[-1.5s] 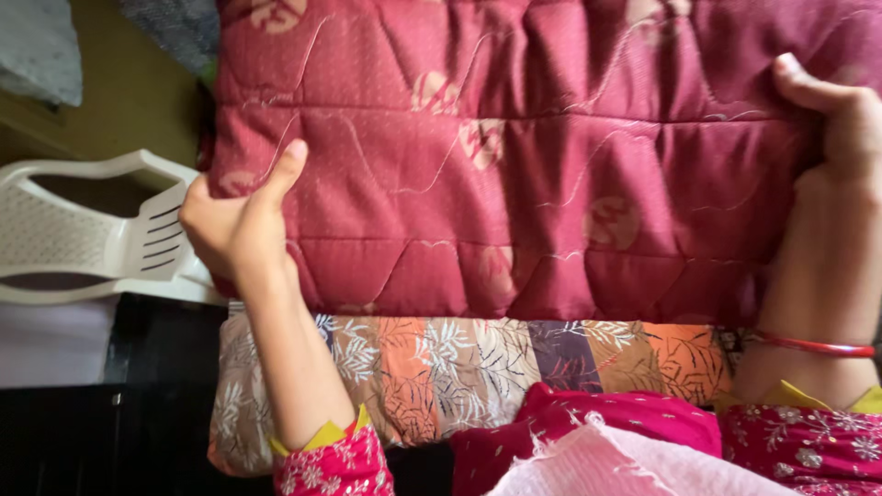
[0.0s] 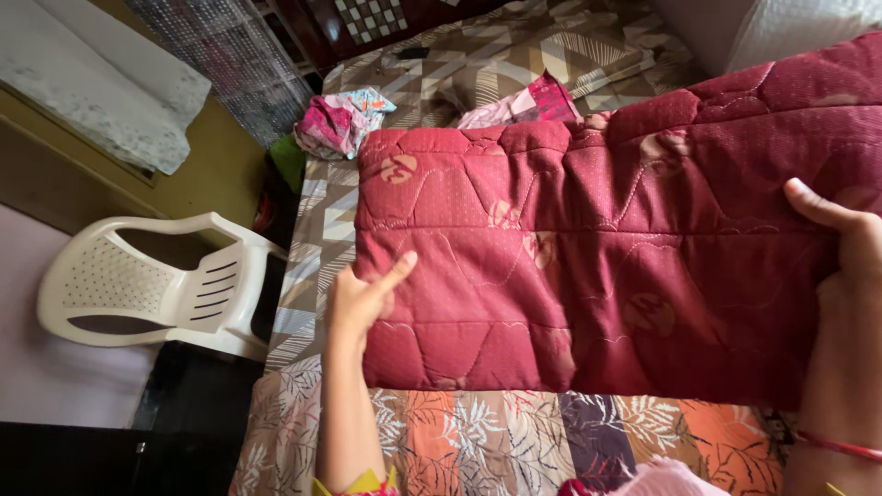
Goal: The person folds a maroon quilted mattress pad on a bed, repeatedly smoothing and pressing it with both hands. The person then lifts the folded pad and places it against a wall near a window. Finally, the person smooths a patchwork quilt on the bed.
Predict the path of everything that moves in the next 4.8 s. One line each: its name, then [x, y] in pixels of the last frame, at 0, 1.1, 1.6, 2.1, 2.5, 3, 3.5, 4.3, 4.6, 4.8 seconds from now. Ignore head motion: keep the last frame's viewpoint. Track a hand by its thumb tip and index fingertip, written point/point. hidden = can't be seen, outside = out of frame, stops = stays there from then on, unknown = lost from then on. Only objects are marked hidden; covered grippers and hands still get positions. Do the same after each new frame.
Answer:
maroon quilted pad: [613, 241] [601, 281] [570, 324] [529, 347] [515, 365] [502, 359] [507, 358] [506, 358] [499, 356] [505, 362]
left hand: [412, 262]/[382, 298] [417, 306]/[392, 336] [438, 339]/[417, 361] [426, 365]/[407, 384] [414, 401]/[396, 417] [460, 355]/[437, 338] [472, 355]/[451, 340] [429, 356]/[392, 366] stops
right hand: [793, 186]/[819, 196] [759, 214]/[782, 206] [695, 271]/[713, 273] [609, 308]/[638, 307] [592, 329]/[615, 326] [503, 334]/[502, 309] [467, 342]/[469, 317] stops

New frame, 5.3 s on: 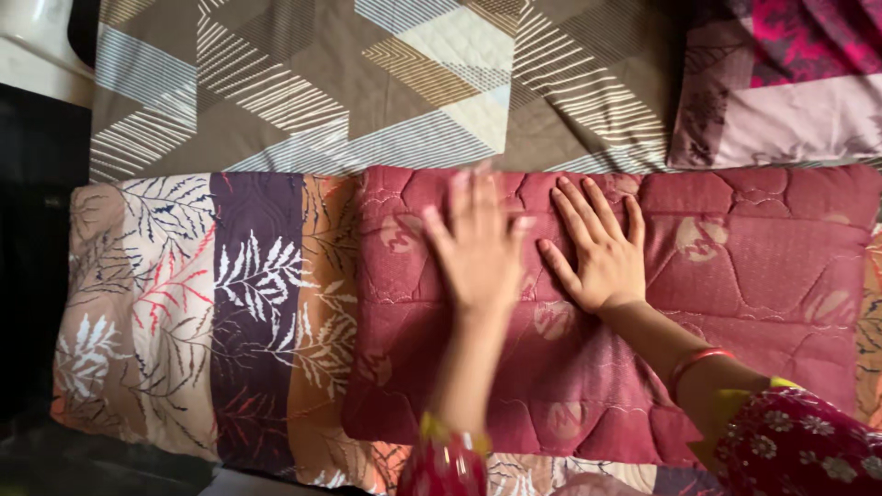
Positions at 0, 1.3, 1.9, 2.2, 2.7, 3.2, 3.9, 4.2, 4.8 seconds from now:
left hand: [534, 213]/[498, 163] [436, 200]/[367, 201] [459, 345]/[373, 352] [424, 316]/[360, 320] [438, 387]/[361, 394] [434, 381]/[365, 397] [402, 417]/[348, 417] [402, 372]/[364, 390] [394, 394]/[361, 402]

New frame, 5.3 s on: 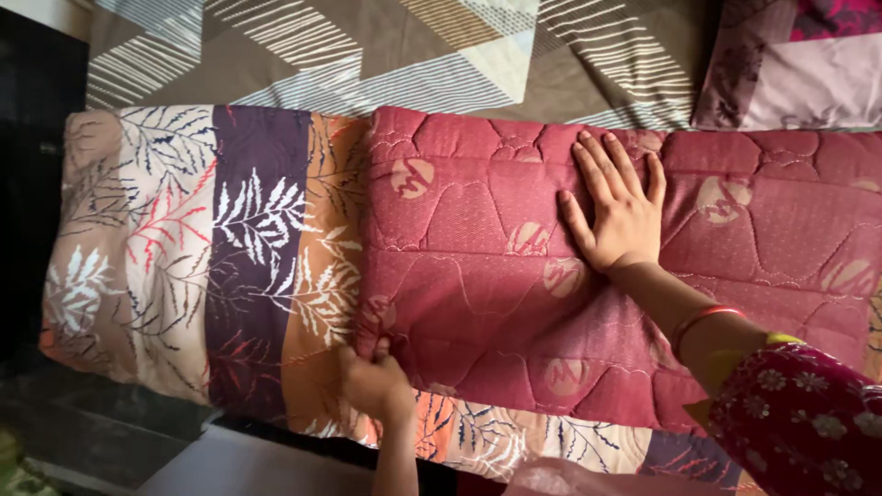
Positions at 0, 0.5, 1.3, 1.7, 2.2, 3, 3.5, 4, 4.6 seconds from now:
maroon quilted pad: [620, 269] [617, 270] [616, 272] [616, 269] [622, 271] [623, 272] [626, 281] [619, 267] [643, 282]
left hand: [383, 340]/[356, 352] [412, 352]/[392, 352] [445, 216]/[354, 210] [444, 214]/[376, 217] [441, 221]/[373, 222] [601, 246]/[562, 192] [590, 246]/[560, 198] [609, 248]/[581, 204] [628, 256]/[615, 205]
right hand: [564, 194]/[578, 145] [563, 197]/[579, 147] [566, 196]/[579, 146] [568, 196]/[582, 143] [571, 195]/[583, 144] [568, 201]/[579, 149] [564, 205]/[586, 144] [619, 220]/[634, 169] [817, 231]/outside

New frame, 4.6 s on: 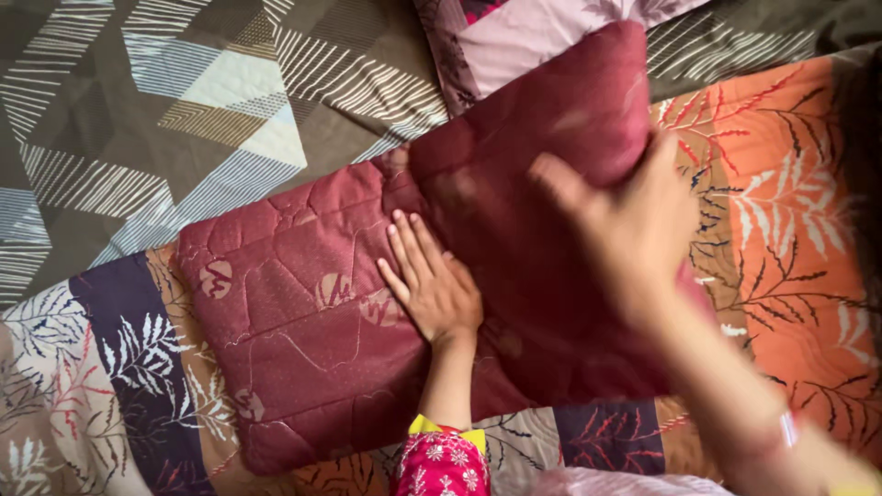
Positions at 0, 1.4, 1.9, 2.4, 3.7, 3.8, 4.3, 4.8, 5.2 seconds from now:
maroon quilted pad: [448, 276] [432, 274] [422, 268] [435, 261] [433, 271] [425, 276] [423, 271] [419, 280] [424, 278]
left hand: [447, 252]/[409, 215] [449, 249]/[414, 211] [446, 254]/[410, 217] [445, 246]/[411, 208] [442, 249]/[409, 211] [445, 250]/[413, 210] [448, 246]/[412, 208] [447, 255]/[408, 219] [237, 341]/[230, 367]
right hand: [545, 175]/[645, 144] [588, 133]/[630, 145] [538, 121]/[605, 117] [598, 99]/[622, 102] [688, 316]/[692, 329] [674, 282]/[674, 296] [497, 213]/[507, 168] [469, 215]/[466, 158] [474, 213]/[469, 159]

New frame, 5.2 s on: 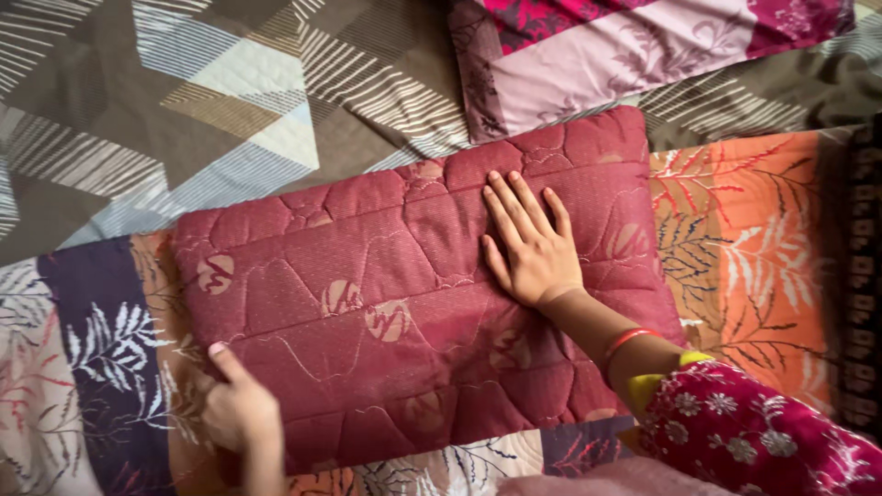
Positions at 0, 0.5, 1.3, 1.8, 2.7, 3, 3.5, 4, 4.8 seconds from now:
left hand: [222, 342]/[207, 368] [441, 390]/[389, 453] [217, 372]/[214, 378] [427, 239]/[392, 194] [337, 208]/[312, 183] [382, 164]/[370, 183] [368, 167]/[367, 193] [365, 171]/[367, 199] [374, 279]/[342, 236]

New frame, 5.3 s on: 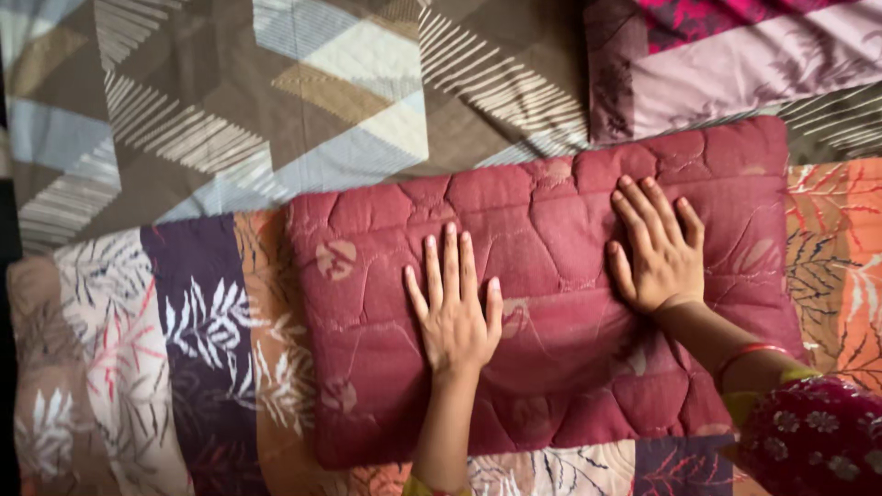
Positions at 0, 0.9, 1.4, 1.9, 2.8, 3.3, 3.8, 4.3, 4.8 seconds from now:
maroon quilted pad: [549, 296] [556, 295] [552, 295] [557, 303] [552, 297] [552, 301] [552, 298] [551, 300] [537, 312]
left hand: [494, 280]/[460, 233] [489, 271]/[460, 226] [492, 273]/[460, 229] [494, 275]/[463, 228] [319, 381]/[318, 401] [314, 385]/[319, 411] [314, 394]/[328, 405] [322, 405]/[331, 413] [380, 278]/[316, 258]
right hand: [612, 244]/[618, 191] [612, 239]/[620, 187] [613, 239]/[619, 188] [616, 241]/[622, 191] [447, 272]/[426, 224] stops

